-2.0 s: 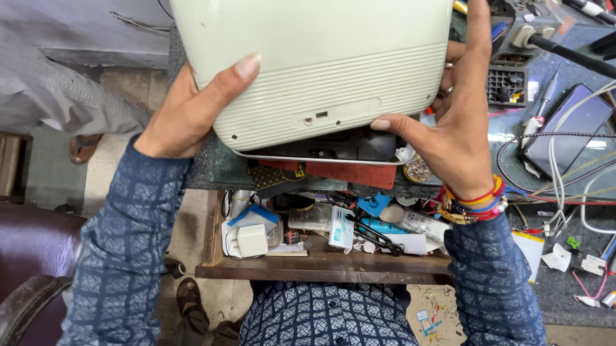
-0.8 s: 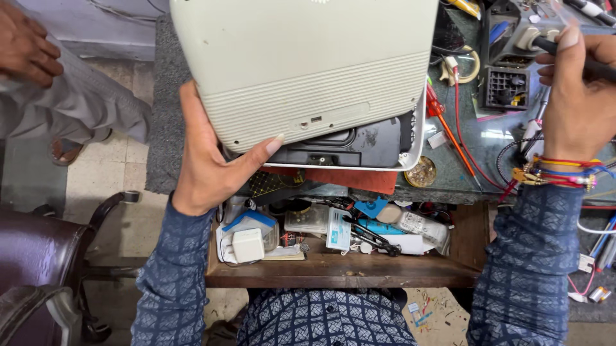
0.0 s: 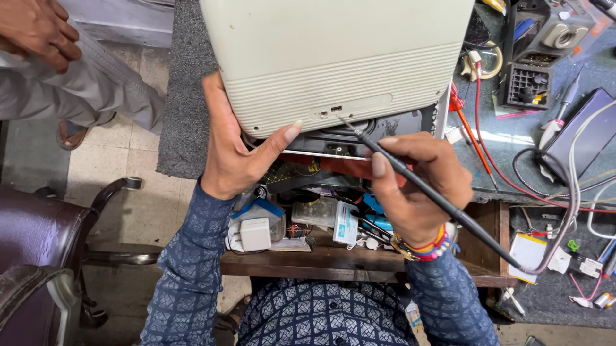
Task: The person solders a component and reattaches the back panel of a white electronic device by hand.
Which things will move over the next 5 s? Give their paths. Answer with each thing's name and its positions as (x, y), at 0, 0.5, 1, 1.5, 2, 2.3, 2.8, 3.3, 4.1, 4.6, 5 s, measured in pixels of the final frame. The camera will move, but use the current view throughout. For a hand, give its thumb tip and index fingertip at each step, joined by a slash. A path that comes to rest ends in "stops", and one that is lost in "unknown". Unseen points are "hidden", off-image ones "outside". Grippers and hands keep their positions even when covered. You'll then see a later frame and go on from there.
cream ribbed plastic back panel: (337, 48) (338, 52) (340, 54) (344, 54) (344, 55) (344, 55) (345, 57) stops
black corded soldering iron: (414, 178) (389, 183) (386, 183) (382, 183) stops
left hand: (296, 127)/(248, 80) (297, 130)/(251, 85) (298, 131)/(251, 86) stops
right hand: (377, 150)/(391, 141) (360, 154)/(365, 138) (355, 151)/(359, 137) (350, 147)/(354, 136) stops

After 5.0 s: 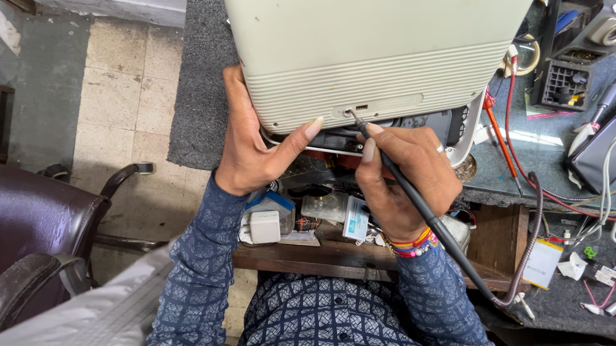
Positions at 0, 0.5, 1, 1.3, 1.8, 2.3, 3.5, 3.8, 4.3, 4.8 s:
black corded soldering iron: (407, 187) (407, 188) (404, 186) (396, 190) (392, 191) (401, 188) (394, 191) (393, 191) (387, 195) (400, 190)
right hand: (366, 139)/(374, 130) (366, 140)/(374, 129) (364, 139)/(371, 129) (361, 141)/(367, 130) (356, 144)/(363, 130) (363, 142)/(371, 131) (361, 144)/(371, 134) (360, 144)/(368, 133) (355, 149)/(365, 134) (362, 142)/(372, 130)

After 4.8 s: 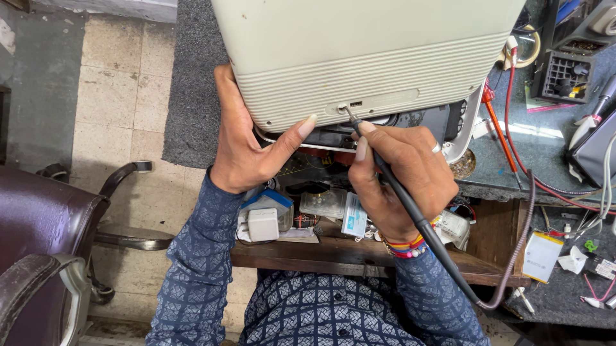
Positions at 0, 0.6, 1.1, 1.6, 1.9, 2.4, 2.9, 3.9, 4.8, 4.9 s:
cream ribbed plastic back panel: (363, 42) (363, 42) (360, 42) (359, 42) (360, 42) (360, 43) (360, 43) (347, 43) (337, 37) (331, 35)
black corded soldering iron: (397, 186) (394, 187) (390, 189) (384, 192) (391, 189) (389, 190) (386, 191) (489, 197) outside outside
right hand: (358, 139)/(368, 126) (359, 141)/(367, 130) (356, 141)/(364, 130) (354, 145)/(361, 135) (357, 141)/(367, 131) (357, 141)/(365, 130) (353, 147)/(363, 135) (448, 145)/(462, 140) (606, 72)/(614, 70) (591, 97)/(586, 95)

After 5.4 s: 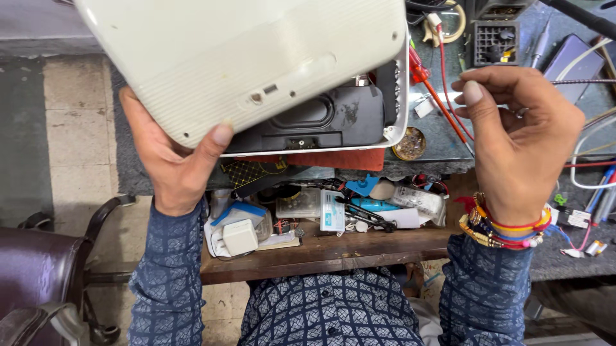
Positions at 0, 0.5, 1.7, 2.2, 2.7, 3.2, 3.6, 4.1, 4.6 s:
cream ribbed plastic back panel: (245, 43) (104, 49) (225, 53) (228, 53) (230, 55) (234, 57) stops
short red wire with white connector: hidden hidden (299, 118) (282, 110) (277, 111) (277, 113) (281, 113) (275, 112) (281, 121)
left hand: (225, 128)/(163, 82) (139, 142)/(40, 100) (250, 142)/(182, 116) (249, 139)/(183, 113) (252, 142)/(187, 116) (256, 143)/(189, 116) stops
right hand: (472, 81)/(473, 75) (414, 59)/(396, 49) (329, 121)/(316, 107) (310, 117)/(303, 107) (299, 124)/(296, 110) (299, 133)/(292, 120) (315, 145)/(286, 123) (289, 123)/(285, 112) (294, 132)/(294, 132)

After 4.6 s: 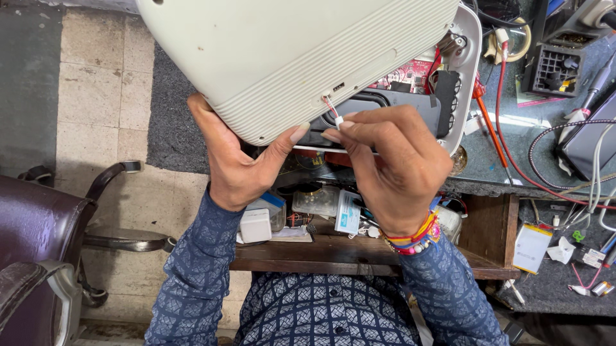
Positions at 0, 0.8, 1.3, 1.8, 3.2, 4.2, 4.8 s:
cream ribbed plastic back panel: (294, 38) (298, 41) (303, 44) (311, 46) (419, 126) (275, 33) (271, 31)
short red wire with white connector: (335, 113) (327, 105) (327, 105) (330, 107) (331, 123) (316, 90) (314, 88)
left hand: (299, 132)/(235, 91) (294, 134)/(231, 95) (297, 133)/(231, 92) (296, 133)/(243, 103) (324, 173)/(317, 166) (282, 112)/(283, 82) (279, 122)/(278, 89)
right hand: (345, 127)/(348, 127) (351, 112)/(342, 104) (342, 107)/(346, 100) (370, 117)/outside (376, 87)/outside (335, 90)/(333, 85) (337, 88)/(339, 82)

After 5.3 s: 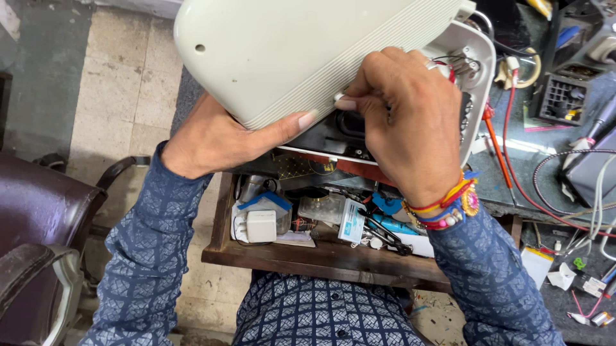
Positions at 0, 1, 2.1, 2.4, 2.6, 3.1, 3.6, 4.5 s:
cream ribbed plastic back panel: (308, 40) (290, 40) (290, 41) (290, 43) (286, 41) (294, 46) (288, 67) (296, 102)
short red wire with white connector: (340, 97) (569, 76) (525, 110) stops
small flat metal blade: (478, 145) (478, 145) (478, 145) (478, 145) (478, 145) (478, 145) (442, 148) (358, 154)
left hand: (304, 125)/(304, 92) (296, 109)/(290, 74) (300, 107)/(289, 77) (297, 107)/(284, 78) (302, 107)/(290, 76) (304, 104)/(296, 73) (291, 133)/(282, 93) (307, 176)/(294, 148)
right hand: (355, 97)/(364, 98) (554, 108)/(565, 101) (348, 94)/(353, 90) (360, 96)/(344, 91) (361, 103)/(356, 95) (500, 152)/(493, 133) (516, 128)/(529, 124) (362, 163)/(362, 132)

